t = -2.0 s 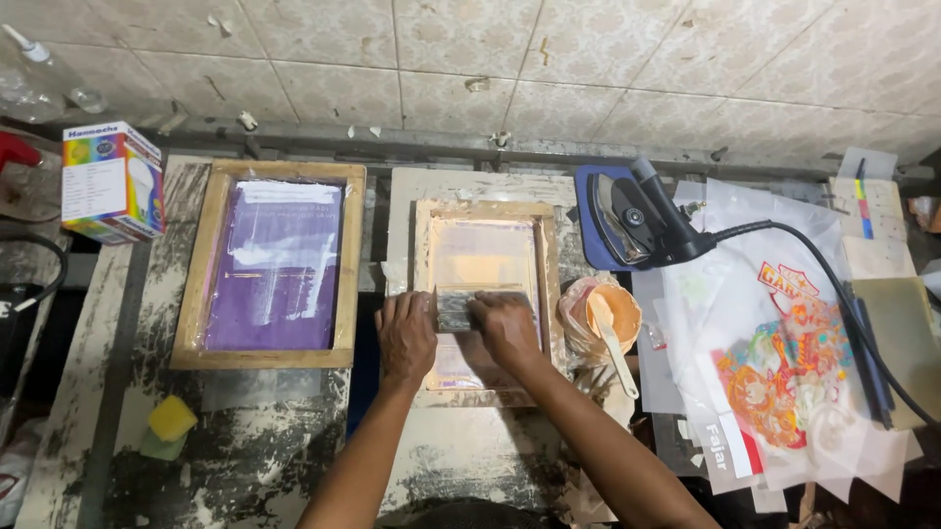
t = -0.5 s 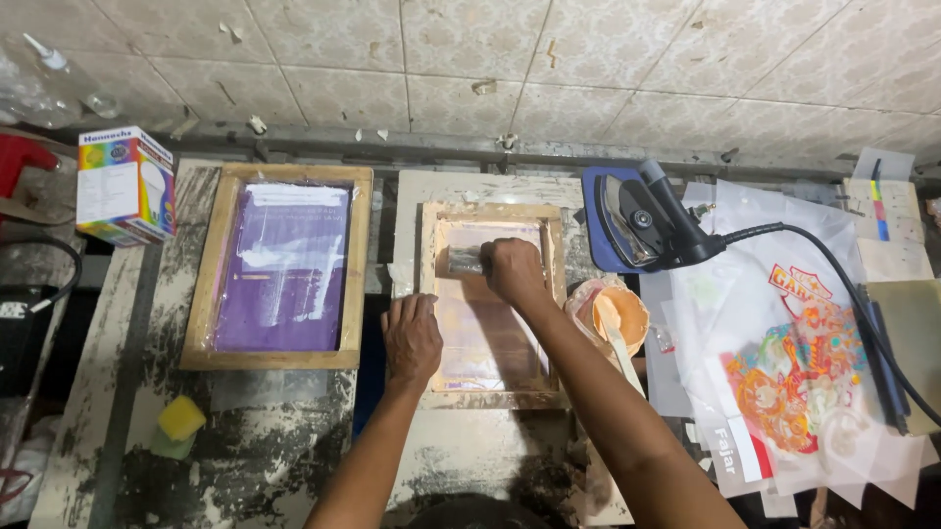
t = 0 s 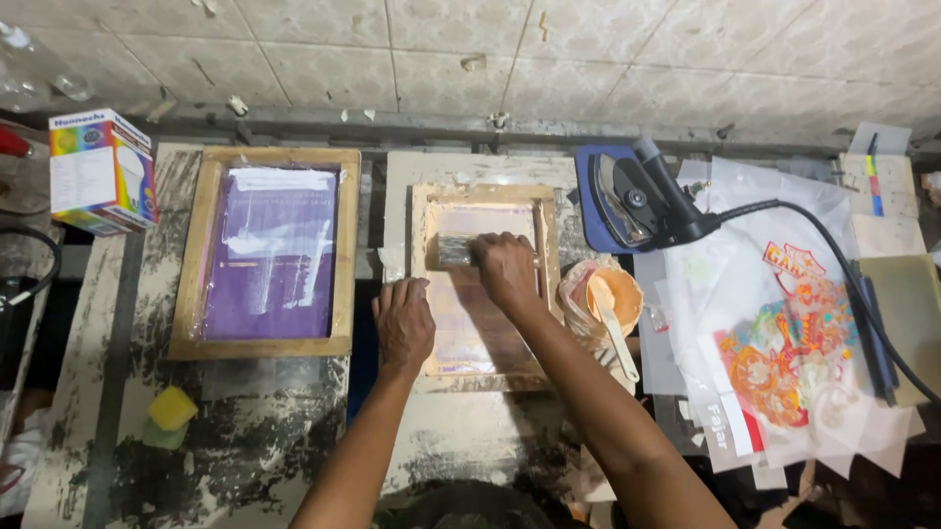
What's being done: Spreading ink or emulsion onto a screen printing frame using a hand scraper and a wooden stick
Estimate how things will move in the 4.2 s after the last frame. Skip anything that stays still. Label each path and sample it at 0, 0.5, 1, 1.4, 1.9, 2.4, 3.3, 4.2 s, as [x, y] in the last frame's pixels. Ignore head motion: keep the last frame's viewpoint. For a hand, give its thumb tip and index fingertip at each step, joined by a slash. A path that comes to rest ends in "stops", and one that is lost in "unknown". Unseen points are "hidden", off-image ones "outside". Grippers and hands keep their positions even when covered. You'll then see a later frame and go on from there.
metal-handled squeegee: [482, 250] [486, 231] [496, 271] [493, 299] [489, 279] [489, 266] [496, 278] [488, 270]
right hand: [479, 258]/[477, 259] [490, 243]/[490, 241] [497, 279]/[494, 281] [494, 307]/[493, 306] [493, 293]/[490, 287] [481, 278]/[478, 273] [499, 293]/[499, 286] [490, 285]/[489, 281]

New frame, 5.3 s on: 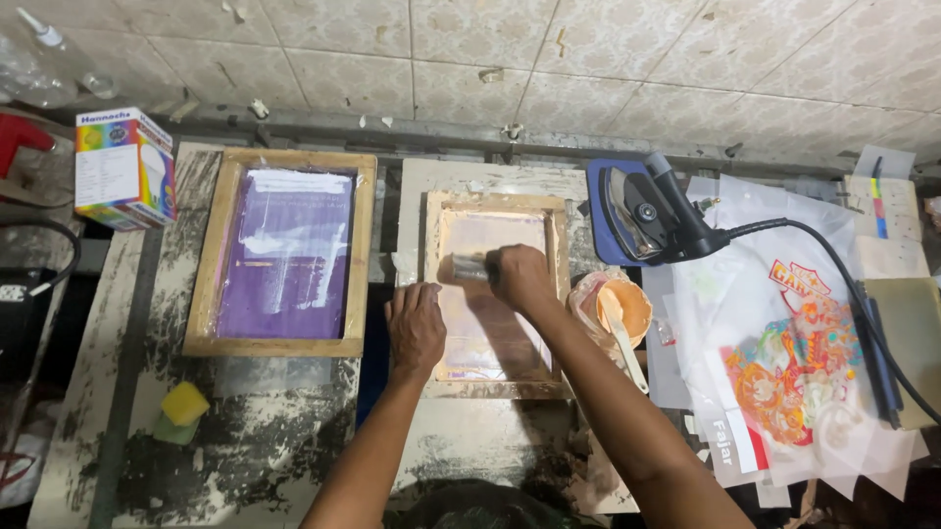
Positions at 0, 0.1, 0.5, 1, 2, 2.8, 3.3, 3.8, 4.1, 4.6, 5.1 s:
metal-handled squeegee: [496, 267] [497, 295] [493, 260] [501, 234] [499, 260] [496, 266] [496, 237] [503, 259] [497, 300] [496, 263] [499, 255]
right hand: [498, 281]/[495, 274] [503, 308]/[499, 303] [489, 270]/[488, 272] [501, 247]/[497, 239] [496, 271]/[497, 273] [493, 274]/[489, 274] [497, 247]/[494, 240] [508, 279]/[506, 270] [498, 313]/[495, 312] [494, 279]/[494, 277] [493, 267]/[494, 271]

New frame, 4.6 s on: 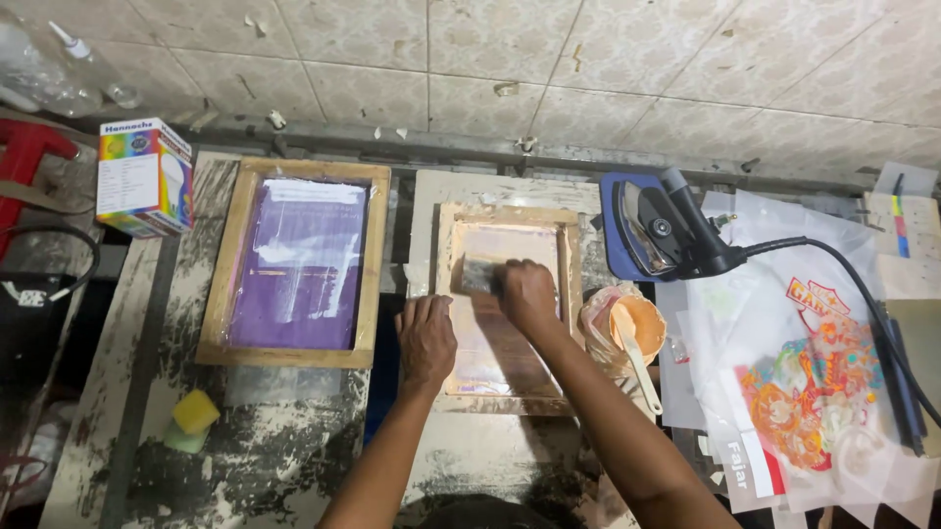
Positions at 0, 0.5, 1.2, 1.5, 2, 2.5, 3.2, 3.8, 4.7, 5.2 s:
metal-handled squeegee: [506, 276] [510, 269] [504, 286] [514, 295] [509, 278] [502, 319] [511, 280] [510, 309] [510, 262] [519, 285]
right hand: [504, 293]/[504, 291] [504, 281]/[504, 285] [505, 304]/[509, 292] [516, 307]/[516, 302] [512, 291]/[511, 290] [504, 336]/[505, 327] [512, 296]/[511, 293] [517, 324]/[517, 316] [512, 278]/[509, 270] [522, 303]/[523, 299]

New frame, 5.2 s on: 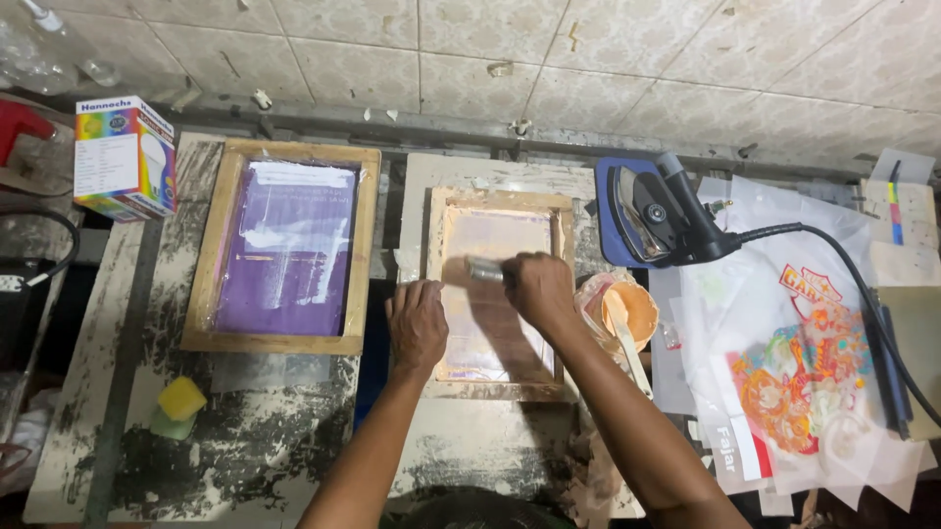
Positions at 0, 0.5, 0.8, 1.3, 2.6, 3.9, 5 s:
metal-handled squeegee: [510, 272] [503, 285] [508, 252] [509, 261] [507, 257] [513, 287] [501, 265]
right hand: [513, 290]/[514, 287] [507, 299]/[504, 293] [511, 267]/[508, 260] [508, 279]/[508, 277] [490, 268]/[500, 277] [515, 302]/[519, 290] [499, 273]/[498, 259]

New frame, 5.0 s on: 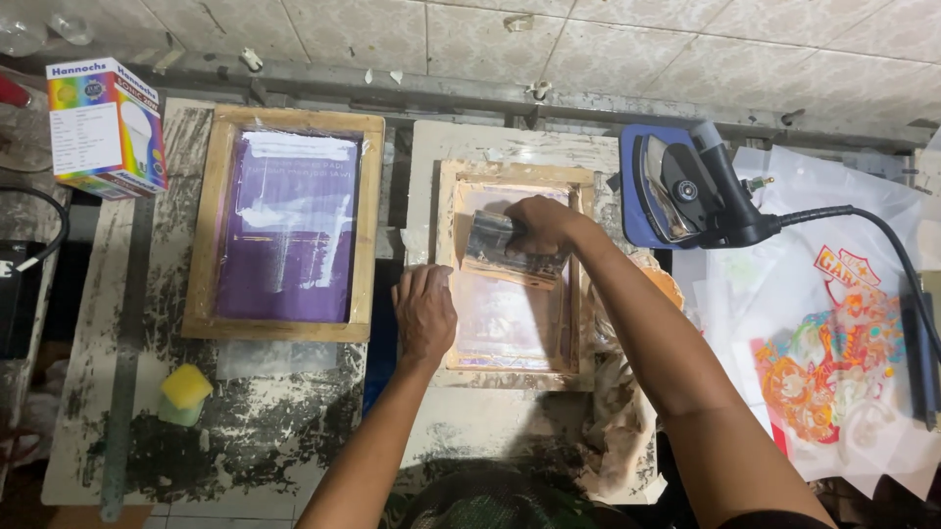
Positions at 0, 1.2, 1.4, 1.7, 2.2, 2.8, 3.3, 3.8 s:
metal-handled squeegee: [515, 245] [570, 225] [561, 270] [562, 291] [534, 221] [517, 264] [519, 212] [517, 264]
right hand: [512, 254]/[511, 238] [559, 244]/[572, 226] [556, 268]/[568, 258] [564, 283]/[573, 276] [542, 242]/[541, 226] [509, 276]/[503, 262] [515, 231]/[519, 231] [517, 270]/[515, 266]

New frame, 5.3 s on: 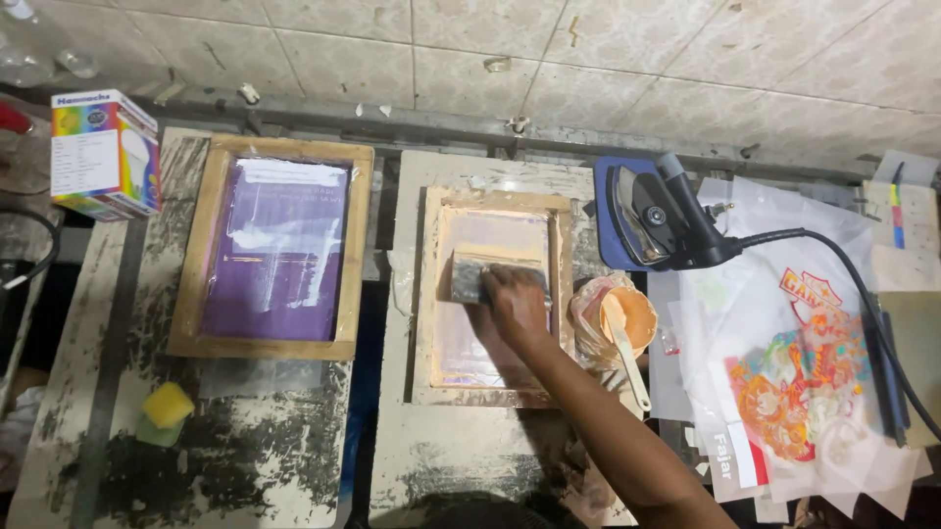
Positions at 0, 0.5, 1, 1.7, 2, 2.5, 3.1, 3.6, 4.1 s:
metal-handled squeegee: [497, 279] [495, 240] [502, 292] [503, 237] [493, 298] [493, 296] [492, 270] [497, 263] [506, 239]
left hand: outside/[581, 518] [399, 310]/[420, 318] [438, 329]/[421, 310] stops
right hand: [487, 295]/[487, 286] [495, 253]/[494, 249] [497, 305]/[498, 304] [506, 246]/[502, 248] [492, 312]/[489, 309] [482, 308]/[483, 308] [491, 280]/[489, 276] [490, 273]/[489, 275] [506, 248]/[502, 247]

